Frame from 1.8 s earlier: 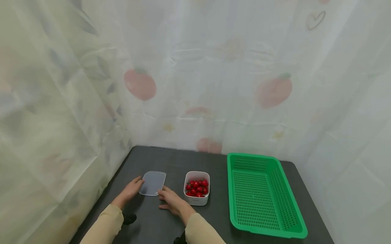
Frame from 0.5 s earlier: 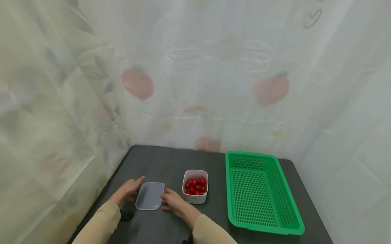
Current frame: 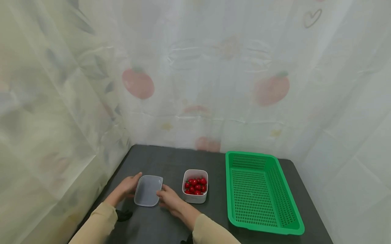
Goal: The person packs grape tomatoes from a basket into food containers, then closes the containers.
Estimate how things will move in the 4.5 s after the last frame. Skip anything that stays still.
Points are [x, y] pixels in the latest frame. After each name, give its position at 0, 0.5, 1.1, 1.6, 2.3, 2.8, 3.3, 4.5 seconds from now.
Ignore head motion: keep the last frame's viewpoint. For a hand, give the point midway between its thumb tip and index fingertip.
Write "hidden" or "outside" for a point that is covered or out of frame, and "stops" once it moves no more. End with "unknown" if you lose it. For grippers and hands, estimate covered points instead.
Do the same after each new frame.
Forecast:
translucent square plastic lid: [148, 190] [160, 167] [183, 159] [192, 167] [195, 179] [195, 182] [196, 181] hidden
left hand: [134, 177] [143, 158] [166, 159] [176, 169] [180, 184] [180, 187] [180, 182] unknown
right hand: [153, 190] [165, 171] [189, 164] [197, 172] [200, 184] stops

